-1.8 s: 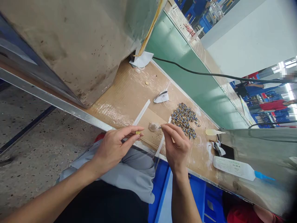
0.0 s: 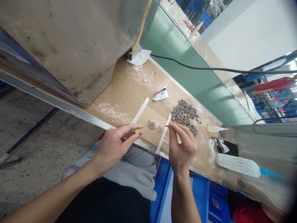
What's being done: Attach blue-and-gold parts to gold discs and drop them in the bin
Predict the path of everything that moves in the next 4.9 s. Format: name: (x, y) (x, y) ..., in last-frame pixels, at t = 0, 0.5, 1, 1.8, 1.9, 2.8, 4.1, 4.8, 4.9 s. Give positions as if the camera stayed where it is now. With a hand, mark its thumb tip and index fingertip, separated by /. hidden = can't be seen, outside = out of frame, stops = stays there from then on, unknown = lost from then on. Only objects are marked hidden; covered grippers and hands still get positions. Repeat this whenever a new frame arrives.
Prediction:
gold disc: (137, 131) (148, 139) (149, 141) (149, 144) (149, 144) (150, 147) (169, 157) (191, 184) (192, 183)
blue-and-gold part: (167, 126) (154, 141) (153, 141) (151, 146) (150, 146) (152, 151) (170, 162) (193, 181) (194, 183)
left hand: (140, 134)/(142, 127) (151, 145)/(153, 136) (149, 146)/(155, 137) (145, 147)/(154, 136) (146, 148)/(153, 137) (145, 148)/(153, 144) (166, 159)/(168, 164) (196, 186)/(188, 192) (191, 188)/(182, 191)
right hand: (173, 128)/(169, 124) (160, 145)/(158, 142) (160, 145)/(157, 143) (156, 152)/(153, 150) (156, 153)/(153, 151) (157, 156)/(157, 152) (172, 161)/(173, 158) (194, 188)/(189, 182) (195, 185)/(190, 182)

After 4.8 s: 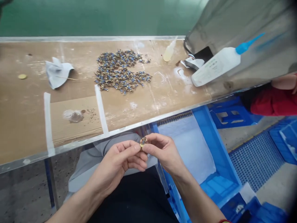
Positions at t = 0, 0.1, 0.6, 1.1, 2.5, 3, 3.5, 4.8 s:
gold disc: (142, 146) (163, 135) (159, 130) (158, 130) hidden hidden hidden hidden
blue-and-gold part: (144, 141) (165, 133) (159, 129) (158, 128) hidden hidden hidden hidden
blue-and-gold part: hidden hidden hidden hidden hidden hidden (63, 122) (38, 126)
left hand: (143, 146)/(143, 155) (144, 149)/(145, 155) (133, 152)/(132, 153) unknown
right hand: (143, 149)/(144, 143) (163, 136)/(163, 134) (158, 128)/(159, 131) (157, 127)/(158, 130) unknown

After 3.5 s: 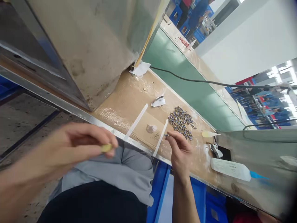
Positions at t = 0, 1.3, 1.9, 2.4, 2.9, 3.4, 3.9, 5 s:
gold disc: hidden (135, 140) (136, 140) (141, 142) (144, 143) (145, 144) (145, 145) (150, 144)
blue-and-gold part: (166, 135) (157, 128) (158, 129) (156, 141) (149, 144) (148, 145) (148, 145) (150, 147)
right hand: (169, 137)/(170, 134) (163, 130)/(159, 127) (164, 129)/(161, 128) (159, 143)/(159, 141) (154, 146)/(152, 145) (153, 146)/(152, 144) (154, 149)/(152, 146) (153, 155)/(154, 151)

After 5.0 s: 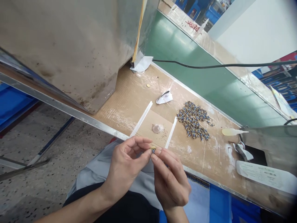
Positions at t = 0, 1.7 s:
gold disc: (153, 148) (182, 175)
blue-and-gold part: (153, 151) (182, 174)
left hand: (154, 151)/(151, 144) (186, 189)/(179, 178)
right hand: (157, 161)/(157, 158) (182, 173)/(181, 174)

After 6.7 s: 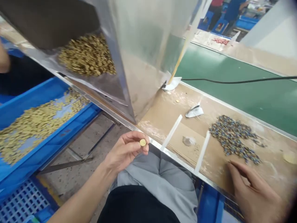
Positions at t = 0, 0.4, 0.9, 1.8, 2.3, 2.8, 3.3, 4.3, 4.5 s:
gold disc: (142, 142) (167, 143) (177, 142) (177, 141) (184, 146) (184, 145) (183, 146) (191, 154) (191, 154)
blue-and-gold part: (229, 162) (225, 158) (198, 140) (195, 138) (204, 144) (196, 139) (197, 138) (196, 155) (196, 155)
left hand: (145, 146)/(145, 140) (166, 144)/(166, 141) (179, 142)/(179, 139) (178, 143)/(179, 138) (186, 148)/(186, 144) (186, 147)/(186, 143) (185, 148)/(185, 143) (193, 155)/(190, 151) (193, 156)/(190, 151)
right hand: (233, 165)/(232, 161) (231, 162)/(229, 159) (205, 143)/(201, 141) (203, 140)/(195, 139) (212, 146)/(209, 143) (204, 142)/(196, 138) (206, 141)/(197, 138) (204, 159)/(200, 156) (203, 159)/(200, 157)

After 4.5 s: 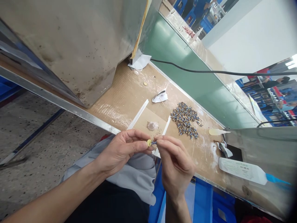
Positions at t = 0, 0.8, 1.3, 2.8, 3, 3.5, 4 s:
gold disc: (149, 142) (151, 144) (151, 143) (167, 160) (174, 175) (188, 179) (173, 172)
blue-and-gold part: (154, 142) (153, 145) (151, 146) (167, 166) (173, 178) (189, 178) (173, 171)
left hand: (151, 144)/(149, 139) (152, 147)/(152, 141) (151, 146)/(155, 144) (169, 162)/(164, 151) (177, 174)/(172, 164) unknown
right hand: (161, 145)/(157, 144) (161, 153)/(156, 149) (153, 156)/(149, 153) (170, 167)/(176, 166) (176, 178)/(182, 180) (189, 182)/(186, 179) (173, 170)/(172, 172)

